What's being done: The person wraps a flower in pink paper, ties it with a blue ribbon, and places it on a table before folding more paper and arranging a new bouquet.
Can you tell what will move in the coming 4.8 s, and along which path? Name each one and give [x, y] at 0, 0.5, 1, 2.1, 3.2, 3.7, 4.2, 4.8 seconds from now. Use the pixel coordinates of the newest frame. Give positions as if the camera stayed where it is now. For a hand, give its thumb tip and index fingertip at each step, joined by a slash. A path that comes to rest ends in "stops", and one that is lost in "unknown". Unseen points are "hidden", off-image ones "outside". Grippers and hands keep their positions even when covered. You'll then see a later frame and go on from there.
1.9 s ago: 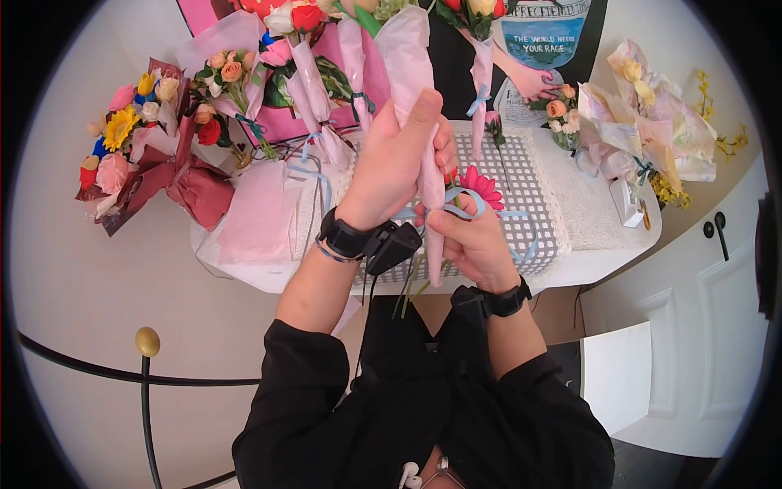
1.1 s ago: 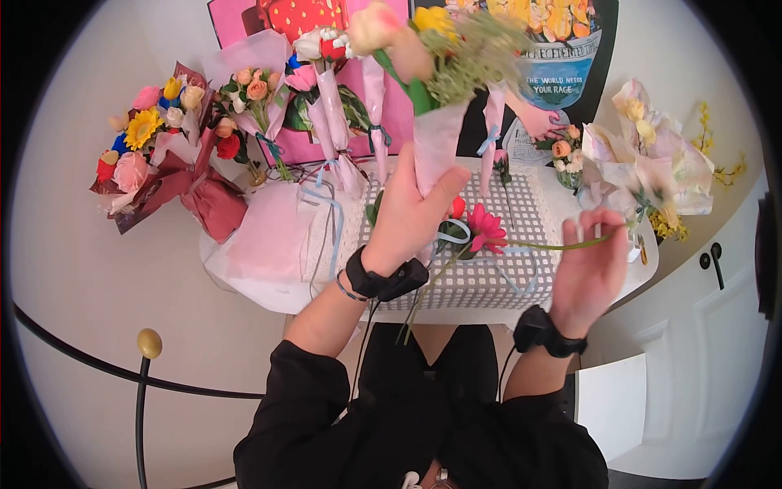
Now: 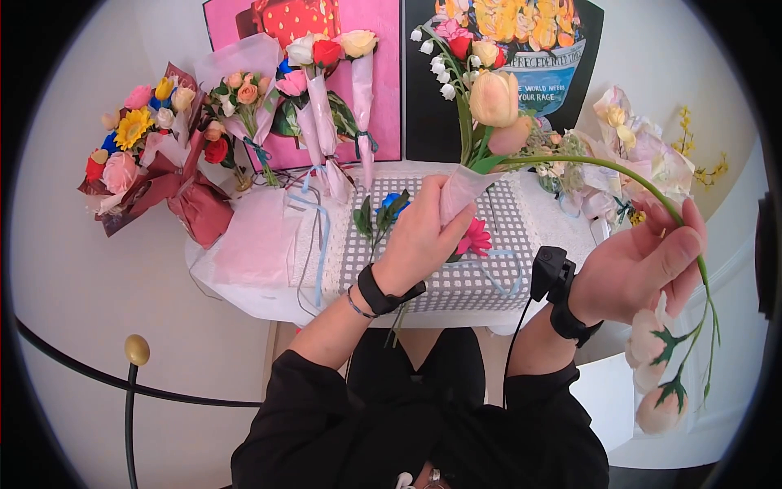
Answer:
tulip bouquet wrapped in pink paper with blue ribbon: [468, 178] [472, 184] [467, 183] [421, 229] [414, 248] [453, 216] [454, 211] [447, 204]
long-stemmed pale pink flower sprig: [662, 198] [651, 170] [616, 179] [542, 328] [573, 326] [583, 278] [515, 255] [550, 252]
left hand: [470, 211]/[450, 185] [477, 213]/[455, 190] [471, 213]/[449, 187] [454, 255]/[446, 258] [424, 244]/[424, 223] [447, 237]/[433, 210] [454, 234]/[433, 206] [449, 226]/[427, 203]
right hand: [695, 237]/[681, 195] [663, 161]/[637, 149] [617, 162]/[596, 159] [491, 302]/[510, 277] [514, 300]/[536, 279] [533, 247]/[530, 234] [478, 229]/[482, 216] [546, 265]/[550, 244]

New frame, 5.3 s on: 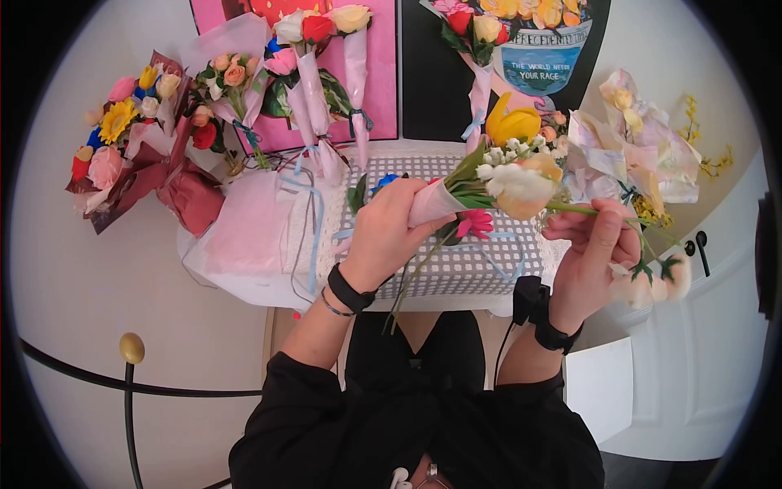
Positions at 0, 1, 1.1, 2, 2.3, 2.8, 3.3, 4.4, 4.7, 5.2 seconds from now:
tulip bouquet wrapped in pink paper with blue ribbon: [445, 198] [452, 200] [450, 200] [456, 203] [458, 205] [455, 204] [453, 201] [418, 168] [426, 178] [430, 185]
long-stemmed pale pink flower sprig: [599, 214] [586, 211] [575, 215] [591, 214] [596, 213] [592, 230] [577, 225] [642, 203] [648, 198] [649, 191]
left hand: [449, 217]/[425, 187] [453, 222]/[431, 192] [455, 222]/[431, 191] [453, 222]/[433, 193] [445, 227]/[437, 196] [447, 223]/[432, 196] [454, 225]/[433, 196] [405, 207]/[434, 221] [403, 215]/[439, 229] [413, 226]/[440, 232]
right hand: [612, 210]/[594, 197] [555, 202]/[546, 195] [557, 207]/[543, 192] [566, 210]/[548, 197] [556, 212]/[538, 203] [587, 226]/[578, 205] [562, 219]/[553, 200] [672, 225]/[664, 202] [666, 215]/[660, 184] [661, 197]/[655, 171]

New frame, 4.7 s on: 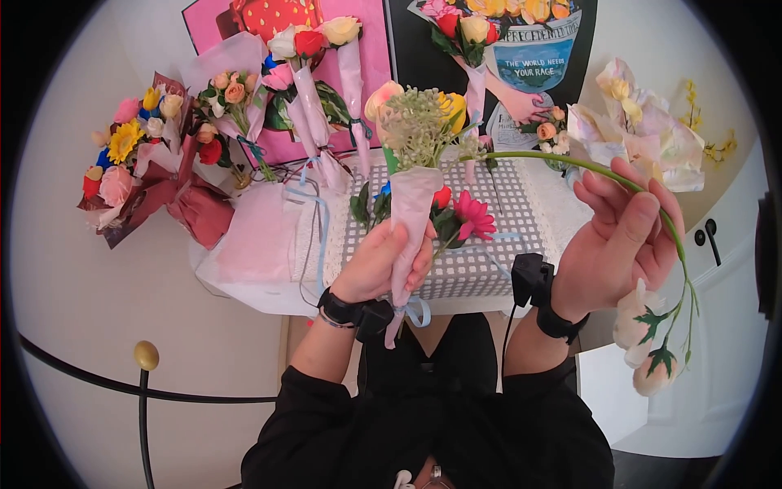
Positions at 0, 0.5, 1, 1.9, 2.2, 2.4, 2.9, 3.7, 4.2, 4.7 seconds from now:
tulip bouquet wrapped in pink paper with blue ribbon: [415, 183] [421, 190] [415, 193] [391, 253] [397, 257] [401, 255] [407, 254] [418, 261] [424, 262] [429, 247]
long-stemmed pale pink flower sprig: [635, 187] [637, 179] [618, 178] [614, 223] [586, 228] [532, 245] [529, 255] [533, 263] [534, 251] [552, 254]
left hand: [395, 221]/[432, 233] [404, 231]/[434, 236] [398, 240]/[430, 243] [393, 326]/[408, 300] [398, 327]/[412, 305] [405, 322]/[416, 301] [407, 319]/[417, 302] [422, 326]/[432, 306] [429, 327]/[435, 304] [439, 288]/[437, 268]
right hand: [655, 203]/[649, 170] [650, 184]/[643, 157] [617, 174]/[609, 144] [632, 237]/[621, 190] [545, 218]/[540, 184] [484, 225]/[479, 207] [464, 233]/[459, 216] [455, 237]/[462, 228] [465, 229]/[467, 222] [497, 246]/[485, 235]

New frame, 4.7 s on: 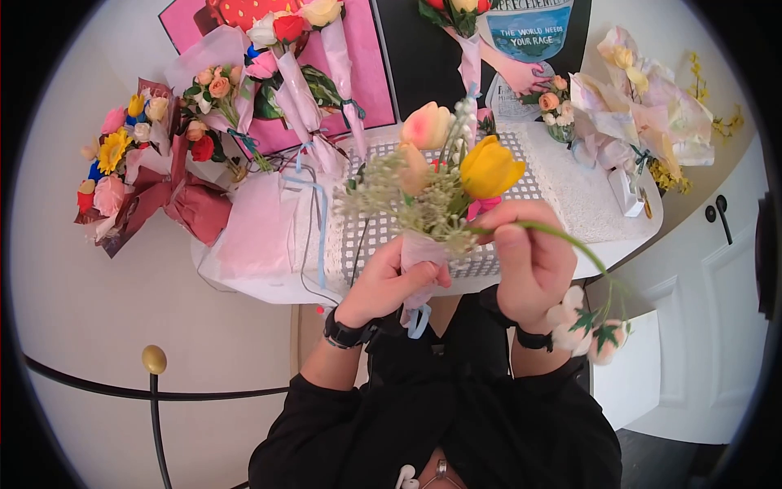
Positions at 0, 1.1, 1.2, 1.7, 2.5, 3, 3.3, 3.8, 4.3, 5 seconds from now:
tulip bouquet wrapped in pink paper with blue ribbon: [428, 230] [404, 302] [406, 310] [419, 305] [430, 308] [418, 296] [425, 291] [437, 295] [424, 276] [414, 285]
long-stemmed pale pink flower sprig: [562, 236] [521, 349] [525, 344] [515, 342] [531, 334] [540, 319] [553, 318] [567, 304] [537, 298] [548, 305]
left hand: [440, 274]/[438, 251] [397, 280]/[396, 286] [375, 284]/[372, 283] [398, 285]/[397, 280] [387, 279]/[397, 270] [391, 282]/[401, 266] [390, 287]/[414, 268] [437, 279]/[438, 244] [443, 308]/[423, 259] [380, 313]/[429, 276]
right hand: [498, 228]/[485, 216] [543, 389]/[522, 342] [550, 384]/[527, 338] [537, 381]/[519, 336] [558, 363]/[532, 326] [570, 355]/[550, 304] [534, 351]/[514, 308] [541, 349]/[525, 301] [474, 295]/[475, 271] [565, 324]/[535, 290]

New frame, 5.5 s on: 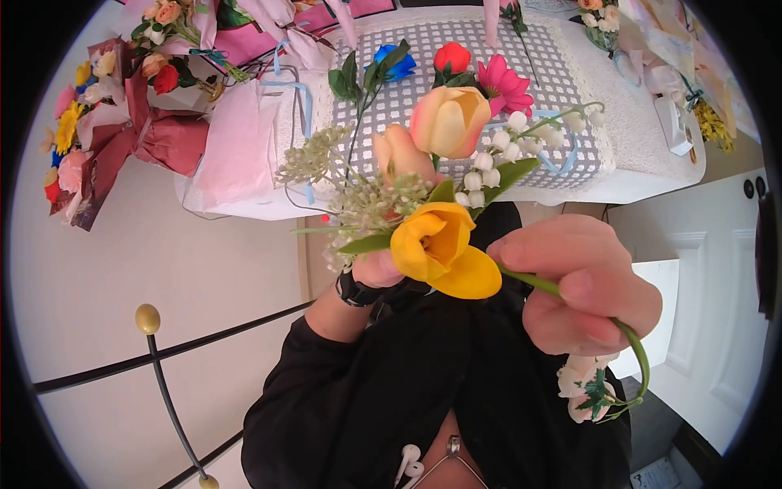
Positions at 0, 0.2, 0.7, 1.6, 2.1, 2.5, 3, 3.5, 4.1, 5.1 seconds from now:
tulip bouquet wrapped in pink paper with blue ribbon: [425, 210] [435, 209] [429, 204] [423, 181] [418, 175] [417, 171] [422, 168] [427, 176] [435, 181] [437, 188]
long-stemmed pale pink flower sprig: [611, 320] [607, 312] [542, 301] [504, 201] [534, 169] [508, 171] [560, 151] [585, 121] [603, 151] [603, 190]
left hand: [433, 244]/[450, 196] [446, 250]/[452, 180] [444, 249]/[447, 190] [419, 165]/[436, 156] [409, 128]/[438, 166] [418, 131]/[447, 151] [411, 124]/[449, 153] [424, 152]/[451, 169] [418, 163]/[467, 161] [432, 169]/[465, 173]
right hand: [592, 368]/[571, 274] [544, 344]/[526, 259] [448, 255]/[460, 238] [426, 173]/[435, 159] [431, 137]/[430, 133] [425, 134]/[428, 135] [447, 124]/[440, 121] [491, 85]/[473, 93] [535, 102]/[513, 98] [496, 142]/[510, 122]

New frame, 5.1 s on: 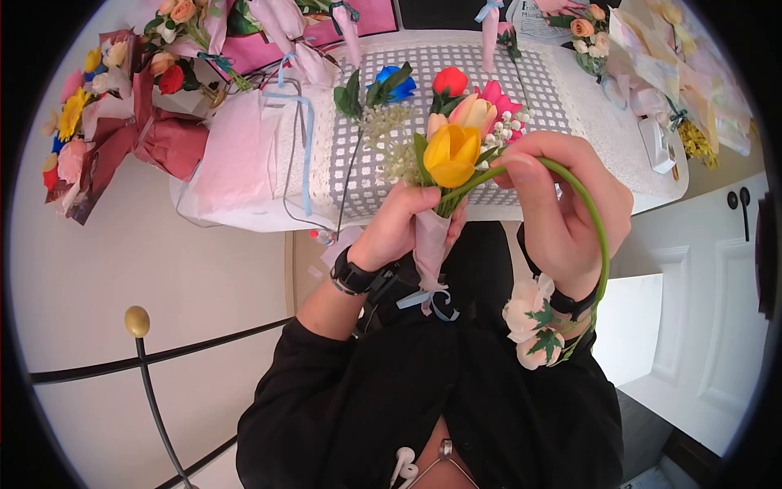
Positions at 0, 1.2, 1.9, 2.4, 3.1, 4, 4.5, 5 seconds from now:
tulip bouquet wrapped in pink paper with blue ribbon: [437, 203] [441, 208] [438, 205] [440, 199] [432, 186] [296, 59] outside outside
long-stemmed pale pink flower sprig: [586, 202] [550, 257] [507, 248] [479, 228] [406, 218] [593, 189] [614, 180] [602, 181]
left hand: [434, 185]/[462, 190] [440, 201]/[463, 194] [434, 183]/[461, 193] [409, 150]/[460, 159] [396, 145]/[454, 143] [385, 62]/[365, 19] outside outside
right hand: [498, 162]/[510, 145] [485, 194]/[501, 185] [443, 204]/[452, 198] [441, 176]/[455, 174] [427, 187]/[440, 182] [620, 166]/[596, 179] [605, 199]/[589, 202] [597, 199]/[581, 203]

